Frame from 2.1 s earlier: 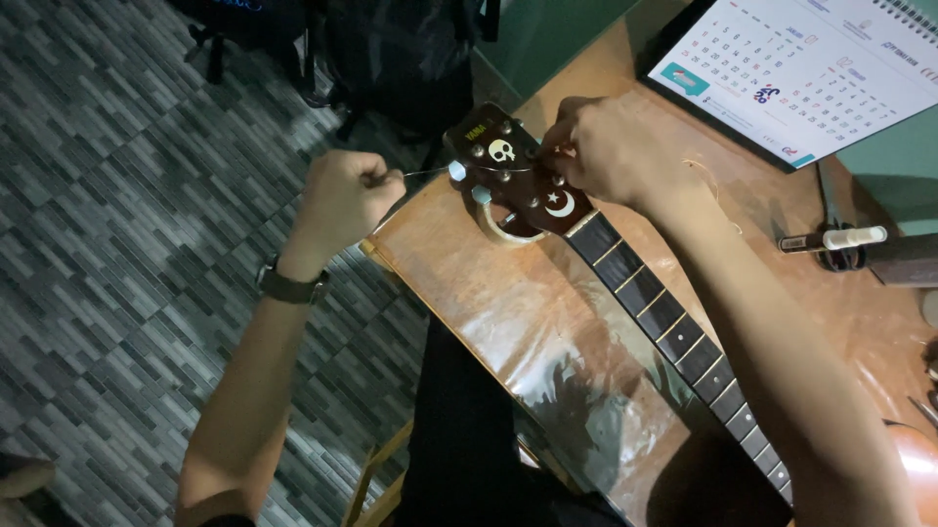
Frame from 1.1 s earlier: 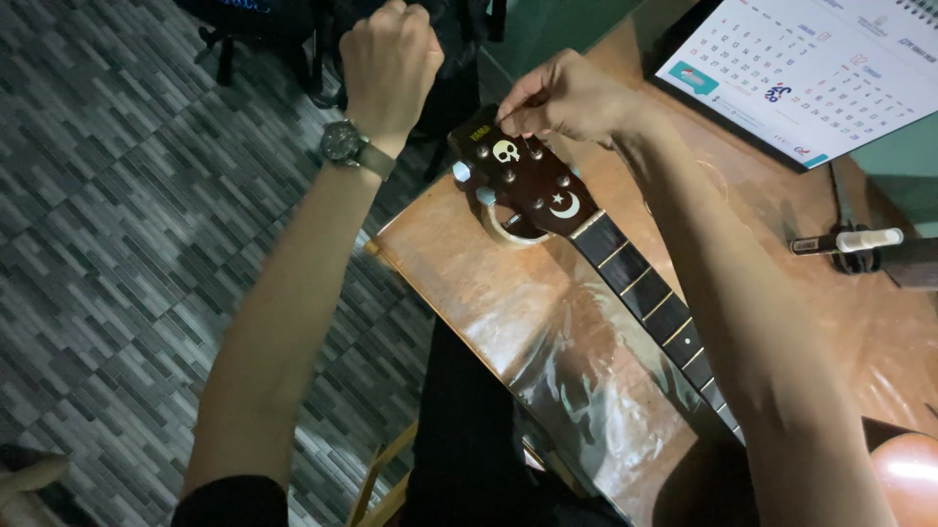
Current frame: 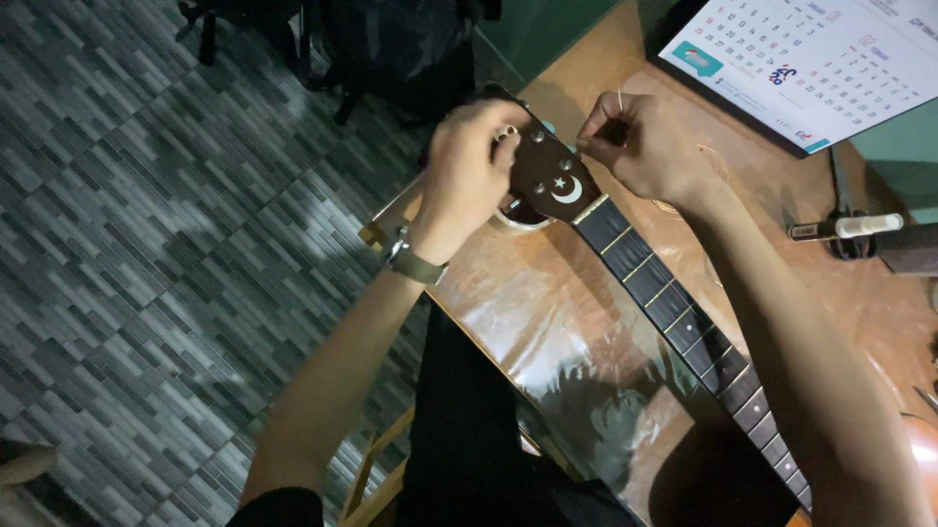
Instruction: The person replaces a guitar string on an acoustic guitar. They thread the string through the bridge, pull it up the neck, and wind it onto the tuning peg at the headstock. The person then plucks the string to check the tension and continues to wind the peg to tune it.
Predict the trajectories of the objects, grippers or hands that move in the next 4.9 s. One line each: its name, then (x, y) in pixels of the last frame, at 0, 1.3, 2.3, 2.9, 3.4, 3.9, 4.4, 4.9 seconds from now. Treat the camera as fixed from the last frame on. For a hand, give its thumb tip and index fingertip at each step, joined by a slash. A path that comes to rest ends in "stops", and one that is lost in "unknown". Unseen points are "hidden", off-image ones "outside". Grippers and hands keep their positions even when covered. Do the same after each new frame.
thin steel guitar string: (572, 145) (575, 138) (547, 118) (567, 130) (598, 129) (563, 98) (510, 81) (535, 112)
left hand: (510, 138)/(524, 116) (534, 147)/(551, 132) (513, 132)/(518, 129) (528, 115)/(531, 120) (535, 132)/(542, 127) (538, 131)/(536, 135) (518, 129)/(514, 124) (536, 97)/(531, 54)
right hand: (580, 142)/(587, 146) (585, 131)/(589, 133) (554, 111)/(554, 110) (616, 117)/(620, 118) (635, 120)/(645, 126) (569, 74)/(586, 81) (526, 103)/(523, 86) (527, 122)/(534, 136)

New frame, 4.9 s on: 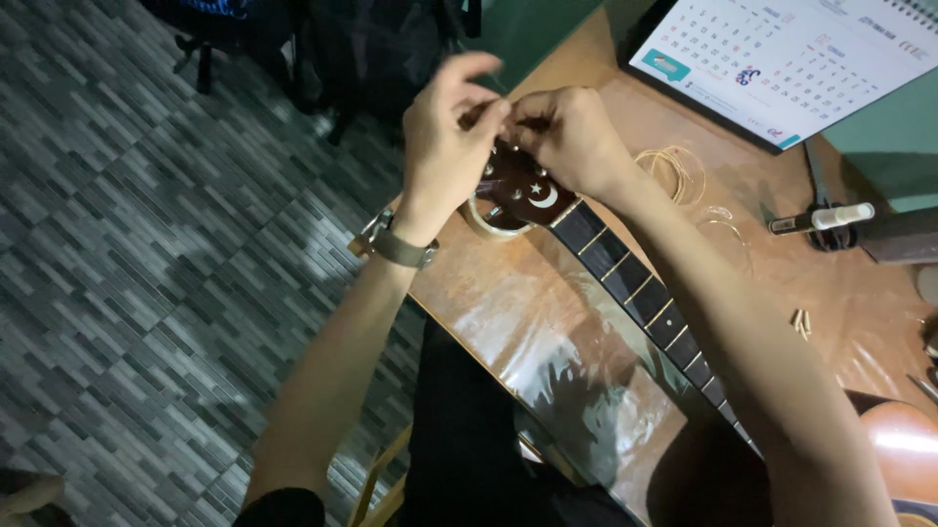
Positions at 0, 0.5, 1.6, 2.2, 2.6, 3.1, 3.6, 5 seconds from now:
left hand: (505, 106)/(497, 65) (506, 127)/(495, 97) (499, 110)/(501, 113) (509, 102)/(503, 118) (501, 90)/(494, 121) (492, 126)/(496, 96) (501, 126)/(501, 122) (515, 113)/(513, 114)
right hand: (500, 130)/(507, 143) (502, 119)/(503, 114) (510, 125)/(511, 123) (510, 117)/(506, 112) (513, 116)/(508, 111) (515, 117)/(510, 107) (524, 113)/(512, 110) (520, 106)/(514, 108)

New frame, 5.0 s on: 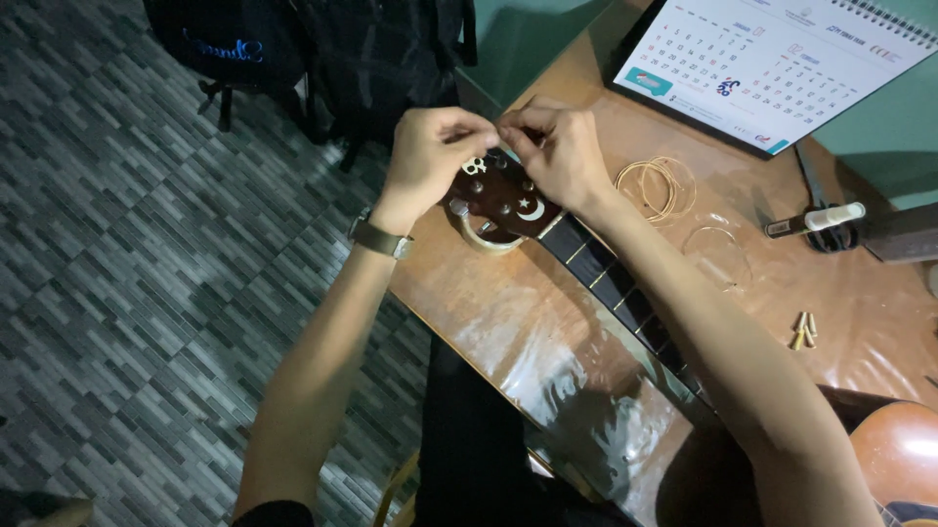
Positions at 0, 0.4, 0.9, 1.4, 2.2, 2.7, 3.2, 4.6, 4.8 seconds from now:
thin steel guitar string: (497, 130) (490, 124) (491, 129) (495, 116) (490, 122) (488, 121) (489, 125) (485, 120) (480, 116)
left hand: (497, 135)/(496, 136) (480, 117)/(489, 128) (482, 134)/(484, 118) (476, 130)/(487, 117) (479, 128)/(484, 119) (471, 132)/(469, 117) (481, 134)/(478, 119) (476, 139)/(480, 128) (460, 132)/(461, 127)
right hand: (502, 128)/(497, 131) (488, 127)/(483, 126) (494, 131)/(489, 129) (501, 121)/(499, 122) (490, 126)/(490, 130) (507, 117)/(495, 121) (501, 119)/(493, 126) (487, 115)/(480, 114) (515, 112)/(505, 96)

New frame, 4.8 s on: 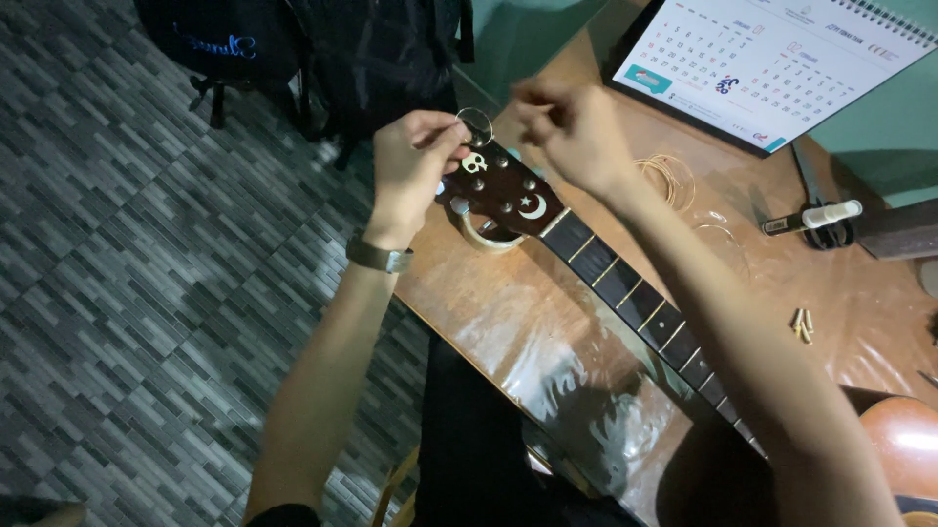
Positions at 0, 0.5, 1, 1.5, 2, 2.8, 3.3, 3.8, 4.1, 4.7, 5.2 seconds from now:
thin steel guitar string: (479, 113) (500, 158) (492, 144) (494, 147) (502, 145) (723, 390) (818, 497) (818, 497) (818, 497) (780, 464) hidden
left hand: (463, 129)/(463, 123) (494, 159)/(509, 145) (469, 146)/(485, 151) (474, 147)/(489, 147) (478, 148)/(501, 137) (498, 188)/(519, 171) unknown
right hand: (520, 109)/(509, 92) (508, 149)/(496, 147) (527, 163)/(510, 159) (528, 166)/(506, 158) (518, 158)/(507, 160) (580, 196)/(573, 184) outside outside outside outside outside

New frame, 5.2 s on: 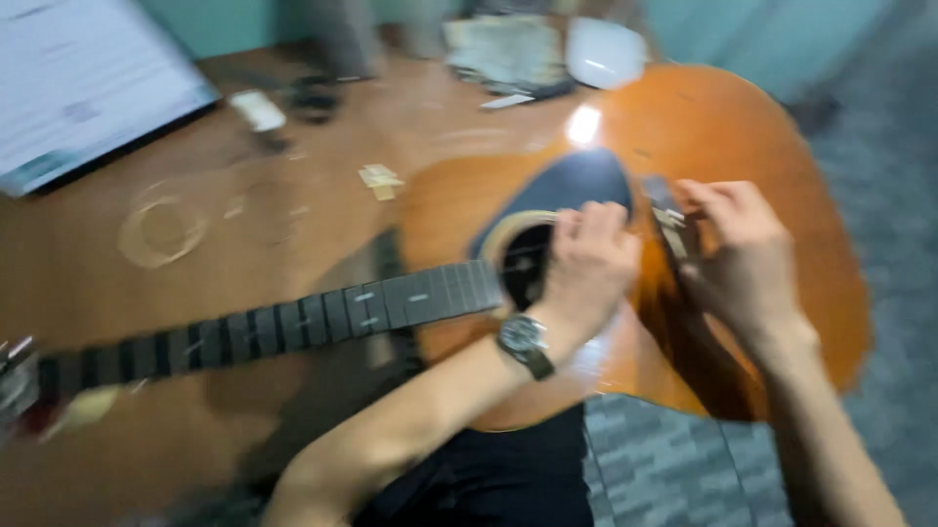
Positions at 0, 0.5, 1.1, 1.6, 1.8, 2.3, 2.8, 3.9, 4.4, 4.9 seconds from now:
thin steel guitar string: hidden hidden (559, 253) (537, 230) (509, 231) (243, 297) (142, 317) (150, 305) stops
metal tuning peg: outside outside outside outside outside outside hidden outside outside (35, 310)
left hand: (624, 242)/(624, 249) (561, 259)/(563, 237) (515, 294)/(502, 262) (390, 342)/(356, 282) (305, 367)/(241, 321) (164, 399)/(81, 374) outside outside outside (37, 313)/(27, 298)
right hand: (689, 220)/(681, 183) (649, 218)/(647, 202) (649, 226)/(655, 216) (635, 215)/(645, 202) (541, 242)/(542, 218) (255, 386)/(195, 342) (80, 443)/outside (119, 401)/(7, 377) (111, 398)/(6, 378) (119, 401)/(28, 375)

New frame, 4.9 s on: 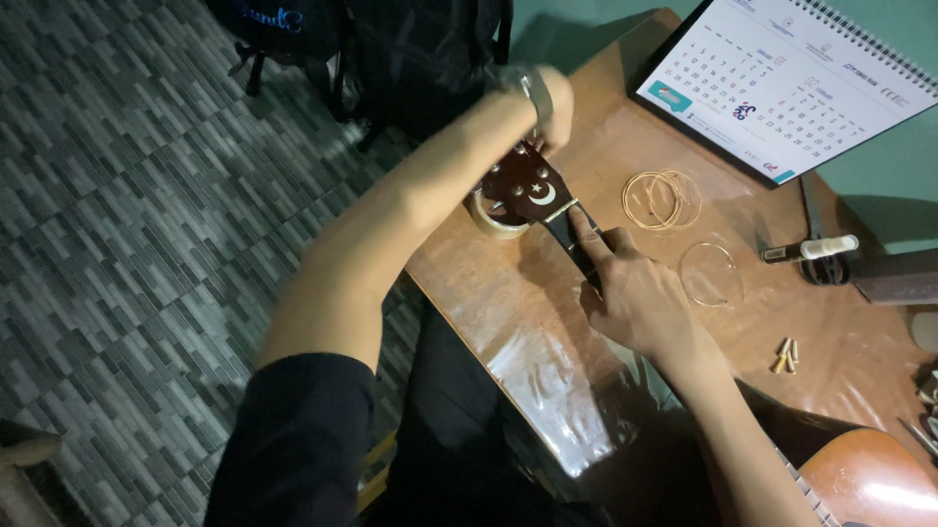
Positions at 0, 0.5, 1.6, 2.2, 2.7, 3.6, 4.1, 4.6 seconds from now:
thin steel guitar string: (569, 209) (568, 208) (570, 207) (569, 208) (573, 213) (591, 232) stops
left hand: (541, 145)/(543, 130) (542, 159)/(526, 143) (535, 158)/(511, 144) (535, 159)/(522, 137) (532, 159)/(527, 134) (540, 158)/(536, 135) (537, 157)/(520, 143) (532, 160)/(520, 135)
right hand: (588, 292)/(576, 214) (587, 285)/(575, 203) (589, 288)/(575, 204) (590, 287)/(576, 203) (586, 290)/(581, 211) (590, 297)/(608, 226) (592, 299)/(608, 232) (595, 303)/(616, 227)

